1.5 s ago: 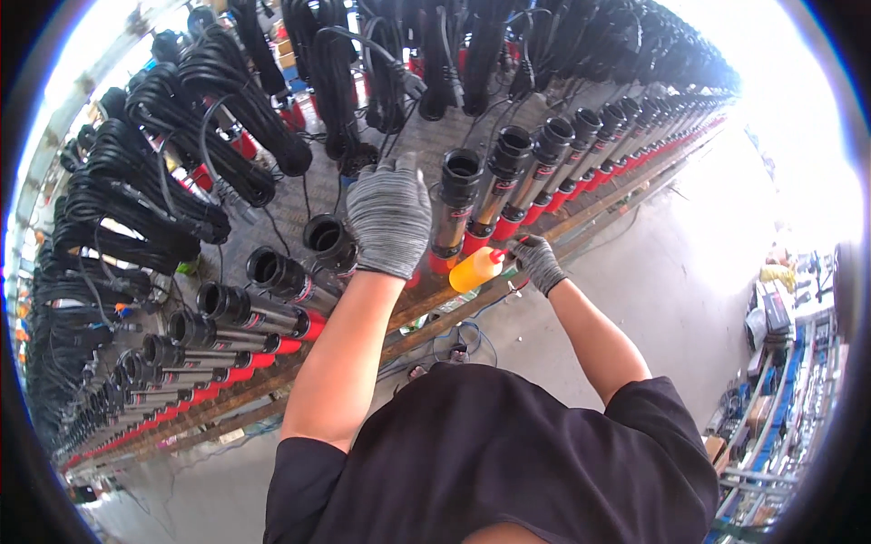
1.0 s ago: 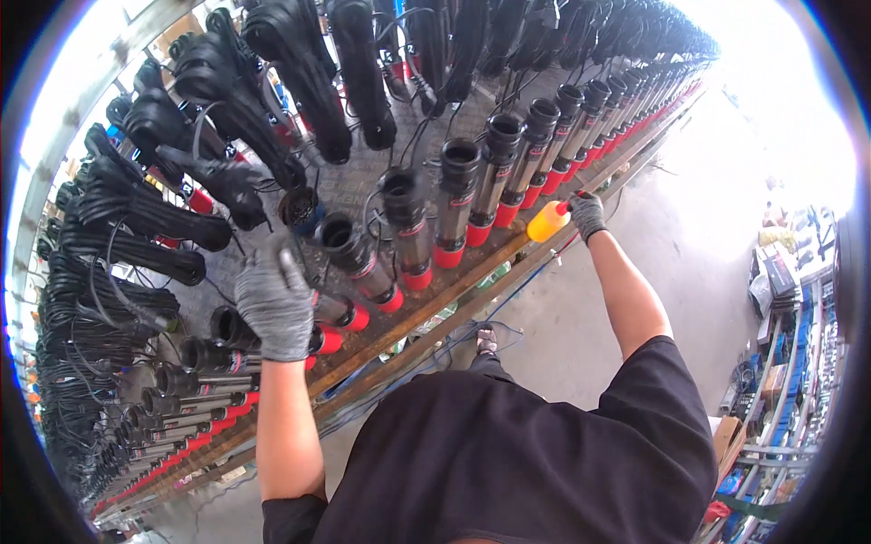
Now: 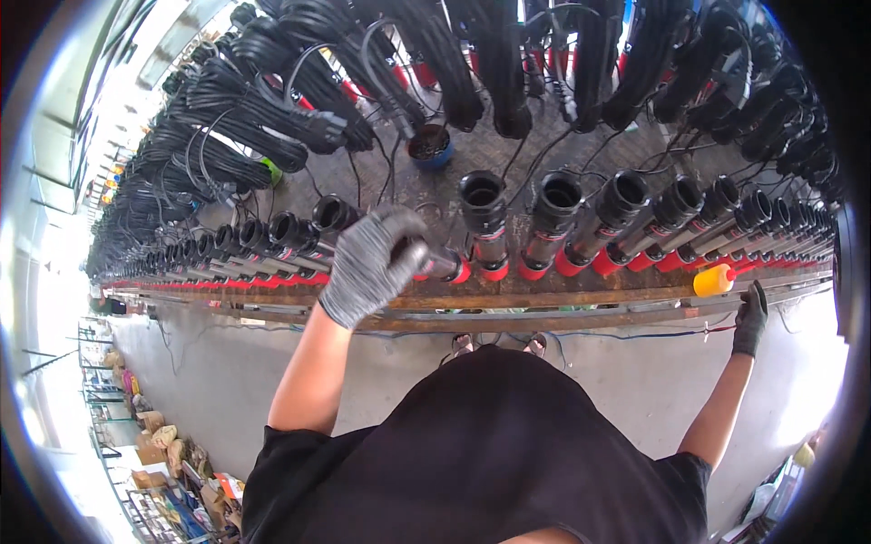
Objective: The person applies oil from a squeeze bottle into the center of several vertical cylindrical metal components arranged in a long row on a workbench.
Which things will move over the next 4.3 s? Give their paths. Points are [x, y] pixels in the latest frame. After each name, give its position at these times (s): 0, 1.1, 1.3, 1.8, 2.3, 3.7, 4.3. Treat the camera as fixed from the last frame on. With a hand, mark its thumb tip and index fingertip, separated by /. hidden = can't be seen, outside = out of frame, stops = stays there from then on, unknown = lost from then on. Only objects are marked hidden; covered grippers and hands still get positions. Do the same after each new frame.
steel cylinder pump with red base: [425, 260] [377, 273] [379, 270] [393, 267] [421, 247] [416, 233] [400, 256]
test socket with red and blue wires: hidden [590, 119] [595, 126] [624, 143] [628, 156] [637, 157] [640, 159]
black power cord plug: hidden [588, 112] [593, 112] [627, 121] [630, 126] [648, 127] [647, 131]
left hand: [418, 244]/[419, 225] [389, 302]/[384, 291] [395, 300]/[388, 289] [419, 269]/[417, 261] [455, 229]/[453, 222] [447, 201]/[445, 196] [399, 273]/[397, 265]
right hand: [752, 288]/[751, 281] [592, 101]/[592, 92] [589, 116]/[592, 106] [625, 104]/[609, 114] [625, 122]/[610, 123] [641, 133]/[628, 117] [643, 127]/[626, 124]

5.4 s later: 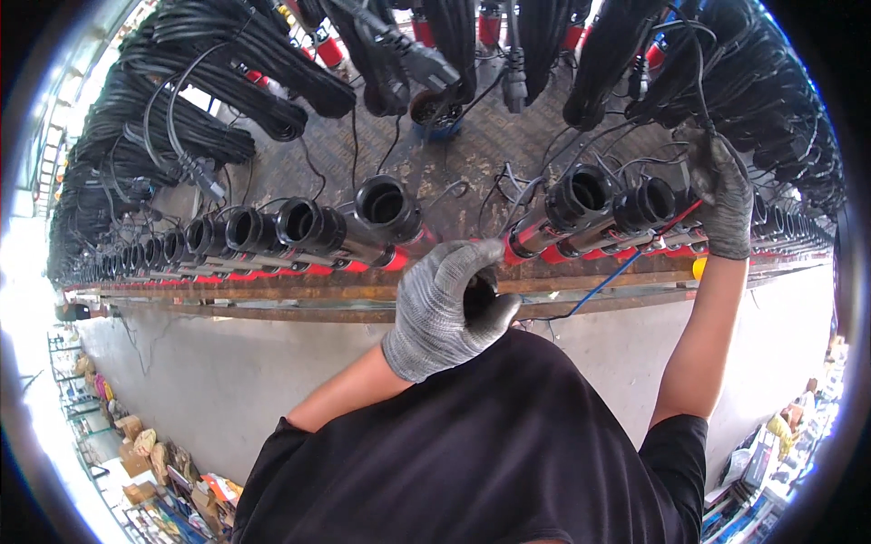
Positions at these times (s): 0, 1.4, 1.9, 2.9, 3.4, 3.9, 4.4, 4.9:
steel cylinder pump with red base: [476, 286] [482, 272] [490, 243] [488, 243] [477, 221] stops
steel cylinder pump with red base: [558, 212] [558, 212] [558, 212] [558, 212] [558, 212] [563, 229] [565, 233] [569, 234]
test socket with red and blue wires: [705, 170] [695, 187] [706, 157] [743, 204] [741, 190] [731, 181] [738, 177] [739, 187]
black power cord plug: [709, 139] [648, 104] [648, 104] hidden hidden hidden hidden hidden
black power cord plug: hidden hidden hidden [746, 179] [735, 166] [733, 155] [744, 149] [743, 159]
left hand: [509, 294]/[497, 248] [519, 273]/[504, 227] [513, 183]/[524, 164] [501, 180]/[508, 162] [536, 189]/[541, 158] [586, 166]/[586, 154] stops
right hand: [714, 141]/[698, 132] [705, 165]/[683, 149] [706, 118]/[688, 107] [749, 170]/[737, 110] [723, 188]/[720, 160] [734, 162]/[716, 149] [750, 158]/[731, 130] [746, 168]/[727, 142]

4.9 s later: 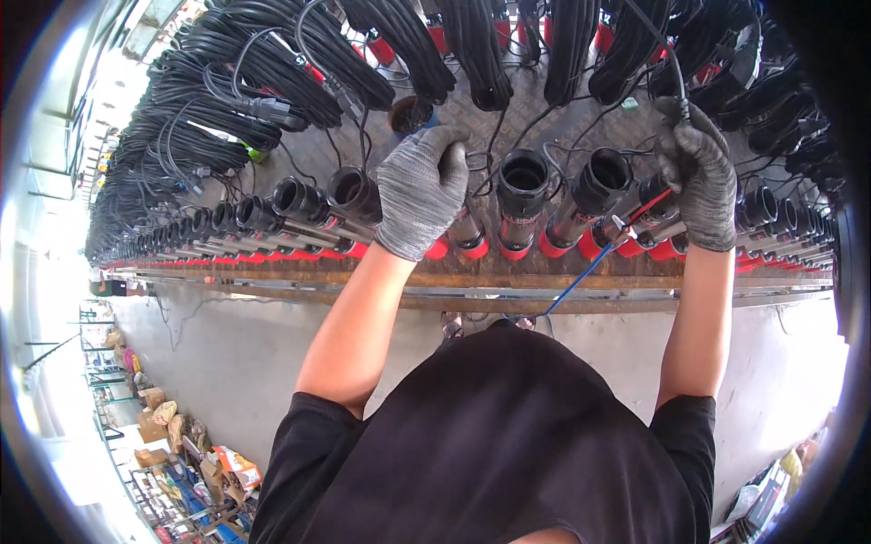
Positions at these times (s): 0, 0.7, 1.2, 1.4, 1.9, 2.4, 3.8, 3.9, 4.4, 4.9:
steel cylinder pump with red base: [461, 218] [457, 219] [451, 267] [449, 261] [454, 260] [450, 262] [456, 286] [459, 287] [452, 273] [440, 264]
test socket with red and blue wires: [680, 152] [675, 151] [676, 137] [680, 137] [689, 148] [683, 148] [684, 153] [691, 148] [619, 154] [619, 154]
black power cord plug: [682, 116] [680, 120] [679, 107] [683, 107] [696, 118] [686, 115] [690, 111] [691, 106] [623, 128] [623, 128]
left hand: [459, 146]/[459, 140] [449, 159]/[451, 141] [454, 291]/[455, 285] [448, 287]/[447, 274] [451, 284]/[453, 278] [450, 292]/[446, 282] [486, 314]/[455, 268] [482, 311]/[457, 270] [457, 297]/[425, 246] [438, 272]/[407, 232]
right hand: [680, 123]/[662, 101] [679, 132]/[658, 108] [682, 115]/[661, 98] [683, 115]/[660, 103] [695, 122]/[666, 107] [690, 122]/[661, 107] [695, 118]/[676, 108] [688, 114]/[674, 100] [727, 248]/[744, 236] [698, 254]/[720, 273]

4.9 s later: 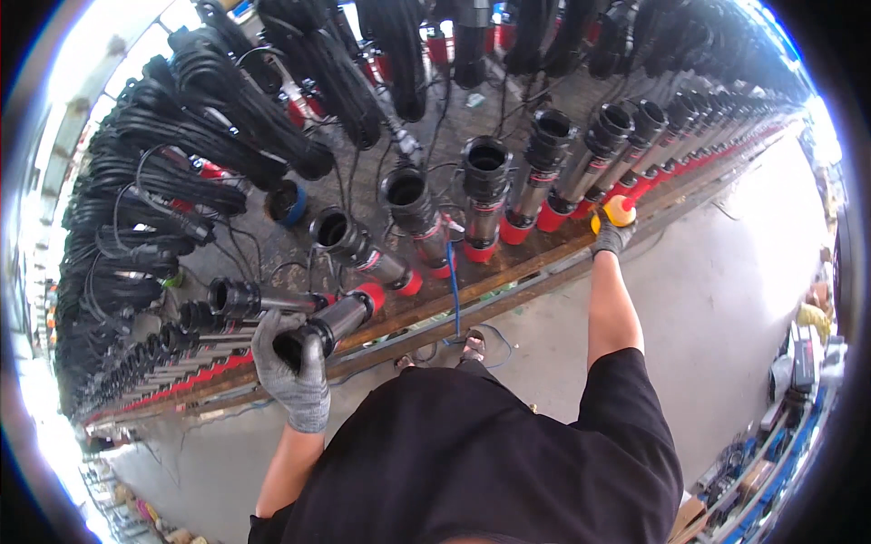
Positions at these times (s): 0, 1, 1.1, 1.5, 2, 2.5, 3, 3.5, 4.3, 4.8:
oil squeeze bottle with red nozzle: [615, 214] [538, 369] [523, 380] [508, 405] [491, 431] [485, 459] [474, 468] [463, 476] [455, 482] [445, 481]
steel cylinder pump with red base: [327, 326] [361, 316] [358, 318] [361, 325] [363, 331] [373, 334] stops
left hand: [313, 336]/[278, 312] [395, 321]/[354, 290] [392, 324]/[350, 292] [394, 331]/[356, 301] [399, 334]/[357, 304] [405, 339]/[363, 305] stops
right hand: [598, 205]/[629, 210] [557, 415]/[516, 302] [538, 426]/[492, 321] [502, 443]/[465, 353] [452, 447]/[462, 365] [440, 461]/[465, 391] [420, 462]/[464, 402] [411, 470]/[459, 413] [417, 472]/[467, 414] [418, 473]/[464, 412]

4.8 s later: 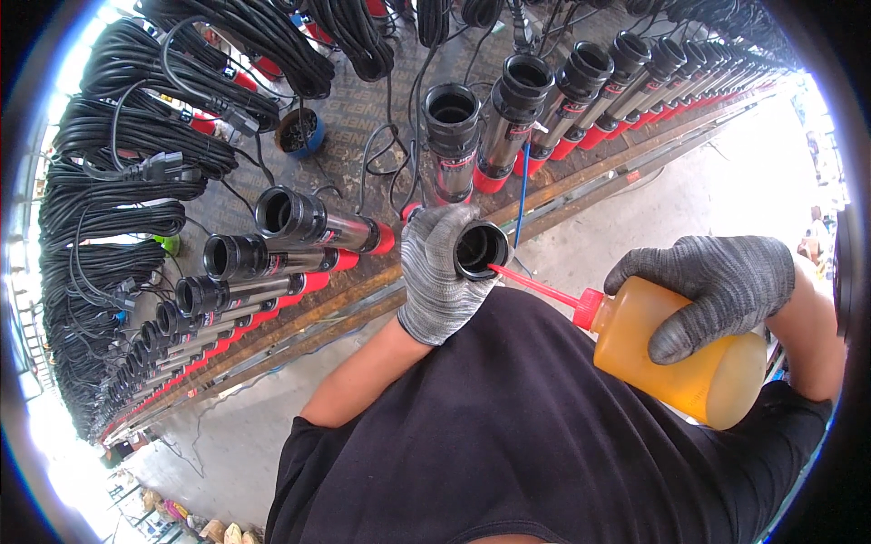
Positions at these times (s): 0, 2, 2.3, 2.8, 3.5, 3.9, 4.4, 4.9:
oil squeeze bottle with red nozzle: [676, 351] [650, 134] stops
steel cylinder pump with red base: [471, 246] [418, 237] [414, 236] [391, 236] [390, 180] stops
test socket with red and blue wires: hidden hidden hidden [540, 40] [587, 53] [598, 25] outside [641, 31]
black power cord plug: [523, 34] [523, 34] [523, 34] [525, 10] [570, 11] [487, 19] stops
left hand: [500, 252]/[469, 212] [449, 245]/[448, 234] [444, 253]/[440, 242] [389, 230]/[381, 223] [396, 152]/[389, 137] [393, 161]/[398, 131] [392, 161]/[398, 130] [392, 153]/[394, 129]
right hand: [637, 360]/[620, 299] [648, 133]/[669, 132] [678, 125]/[683, 111] [517, 47]/[514, 39] [572, 29]/[558, 29] [564, 2]/outside outside outside

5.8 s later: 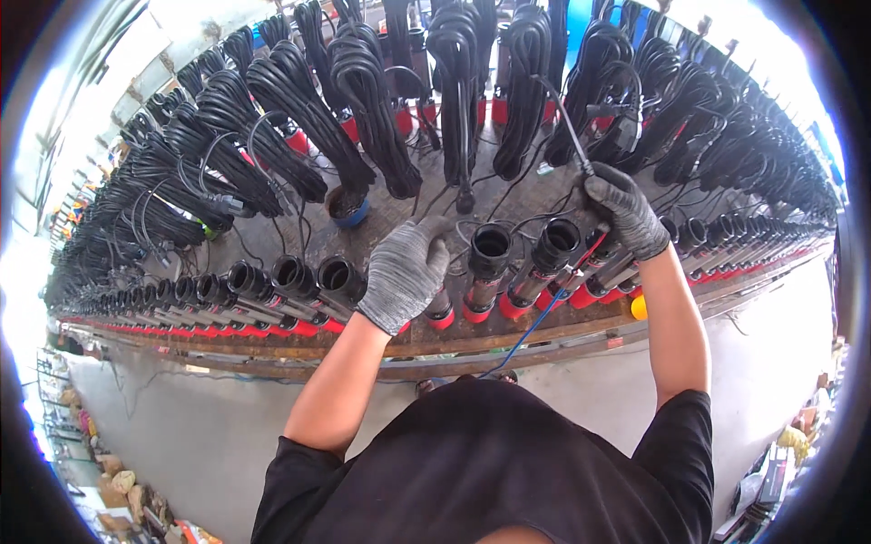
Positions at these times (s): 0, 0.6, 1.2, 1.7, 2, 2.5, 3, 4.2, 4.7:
steel cylinder pump with red base: [434, 286] [433, 280] [429, 325] [428, 318] [430, 318] [429, 319] [430, 318] [439, 332] [441, 331]
test socket with red and blue wires: [602, 204] [606, 202] [606, 198] [629, 202] [621, 198] [621, 197] [619, 197] [632, 196] [633, 192]
black power cord plug: [589, 177] [604, 176] [606, 173] [632, 172] [622, 168] [621, 169] [618, 165] [633, 161] [636, 157]
left hand: [437, 241]/[446, 227] [444, 233]/[447, 224] [445, 324]/[448, 304] [443, 339]/[439, 328] [438, 338]/[438, 327] [434, 338]/[440, 329] [434, 336]/[439, 329] [458, 327]/[433, 283] [461, 327]/[433, 282]
right hand: [591, 181]/[575, 179] [600, 181]/[585, 169] [608, 181]/[591, 175] [639, 178]/[618, 164] [624, 172]/[601, 168] [621, 174]/[605, 163] [625, 176]/[607, 165] [635, 169]/[613, 165] [641, 166]/[614, 157]

